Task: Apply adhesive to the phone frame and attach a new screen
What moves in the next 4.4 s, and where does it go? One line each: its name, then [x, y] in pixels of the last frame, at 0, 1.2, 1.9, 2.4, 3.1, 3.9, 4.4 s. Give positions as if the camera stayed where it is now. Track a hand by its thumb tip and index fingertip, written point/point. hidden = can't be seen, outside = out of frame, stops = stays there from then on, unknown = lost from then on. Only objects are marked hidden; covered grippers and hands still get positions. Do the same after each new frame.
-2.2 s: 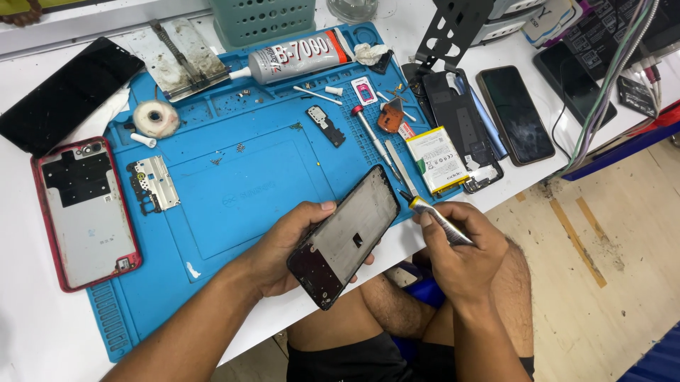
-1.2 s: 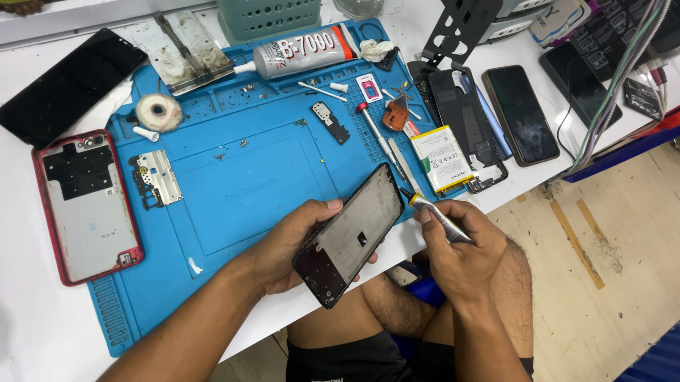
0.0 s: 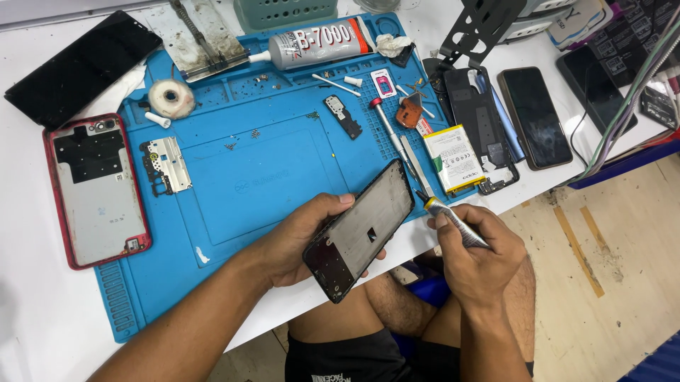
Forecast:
black phone frame with grey metal plate: [359, 230] [358, 228] [359, 228] [359, 227] [360, 226] [358, 224] [350, 216]
small silver and yellow glue tube: [456, 223] [455, 226] [457, 228] [460, 229] [462, 228] [478, 232] [519, 213]
left hand: [359, 200]/[383, 226] [358, 197]/[379, 225] [358, 197]/[382, 220] [357, 202]/[384, 219] [356, 206]/[386, 217] [345, 196]/[387, 201] [334, 189]/[381, 192]
right hand: [441, 212]/[444, 218] [442, 214]/[443, 219] [445, 218]/[446, 222] [447, 221]/[449, 222] [448, 219]/[450, 220] [466, 223]/[467, 226] [520, 226]/[520, 214]

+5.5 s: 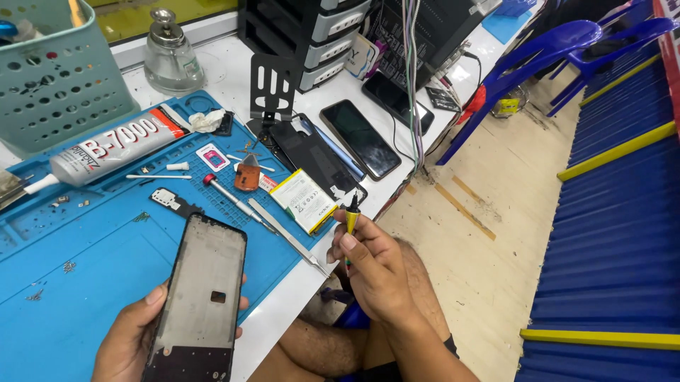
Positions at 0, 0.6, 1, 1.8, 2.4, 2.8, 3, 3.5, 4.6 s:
black phone frame with grey metal plate: [202, 299] [182, 291] [165, 301] [190, 294] [175, 291] [168, 292] [173, 305] [173, 320] [185, 268]
small silver and yellow glue tube: [352, 225] [350, 207] [313, 170] [166, 135] [157, 140] stops
left hand: [159, 282]/[219, 259] [139, 280]/[211, 252] [131, 278]/[188, 281] [147, 280]/[216, 259] [128, 275]/[199, 251] [114, 276]/[205, 251] [119, 270]/[211, 269] [128, 269]/[213, 282] [194, 314]/[159, 244]
right hand: [345, 237]/[335, 214] [341, 218]/[334, 198] [297, 180]/[296, 160] [160, 124]/[145, 122] [156, 128]/[144, 111] [215, 245]/[154, 179] [232, 291]/[119, 246] [240, 302]/[113, 279] [230, 303]/[148, 210]

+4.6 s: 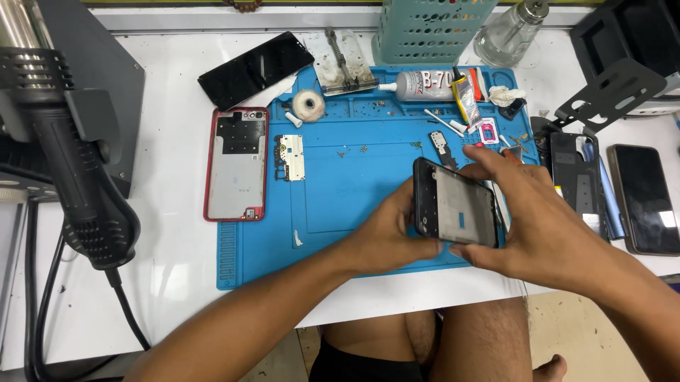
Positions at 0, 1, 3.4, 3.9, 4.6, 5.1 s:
black phone frame with grey metal plate: [457, 206] [448, 204] [433, 204] [415, 182] [406, 177] [424, 189]
black replacement screen with orange flex cable: [255, 70] [255, 70] hidden hidden [589, 301] [672, 270]
left hand: [442, 243]/[448, 176] [456, 241]/[444, 166] [439, 226]/[430, 172] [409, 189]/[409, 155] [405, 180]/[408, 152] [428, 197]/[429, 157]
right hand: [463, 255]/[469, 148] [479, 277]/[478, 145] [298, 194]/[297, 187] unknown

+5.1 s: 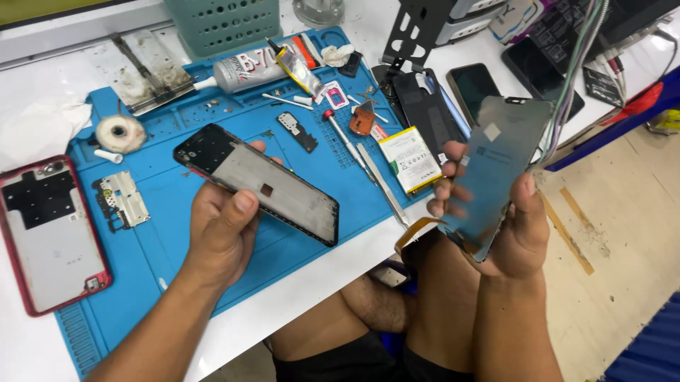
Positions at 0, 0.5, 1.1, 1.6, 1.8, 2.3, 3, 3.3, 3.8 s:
black phone frame with grey metal plate: [257, 185] [264, 198] [279, 207] [284, 206] [283, 205] [267, 195] [256, 188] stops
black replacement screen with orange flex cable: [494, 175] [482, 132] [454, 149] [426, 147] [413, 152] [295, 166] [270, 170] stops
left hand: [249, 196]/[260, 147] [252, 216]/[260, 157] [266, 238]/[274, 157] [280, 248]/[282, 159] [284, 248]/[281, 161] [270, 224]/[267, 162] [254, 213]/[266, 159] stops
right hand: [527, 181]/[450, 147] [523, 136]/[436, 107] [461, 191]/[416, 124] [420, 194]/[394, 154] [402, 207]/[395, 150] [288, 220]/[283, 142] [263, 224]/[264, 161] [264, 226]/[262, 156] [265, 226]/[265, 150]

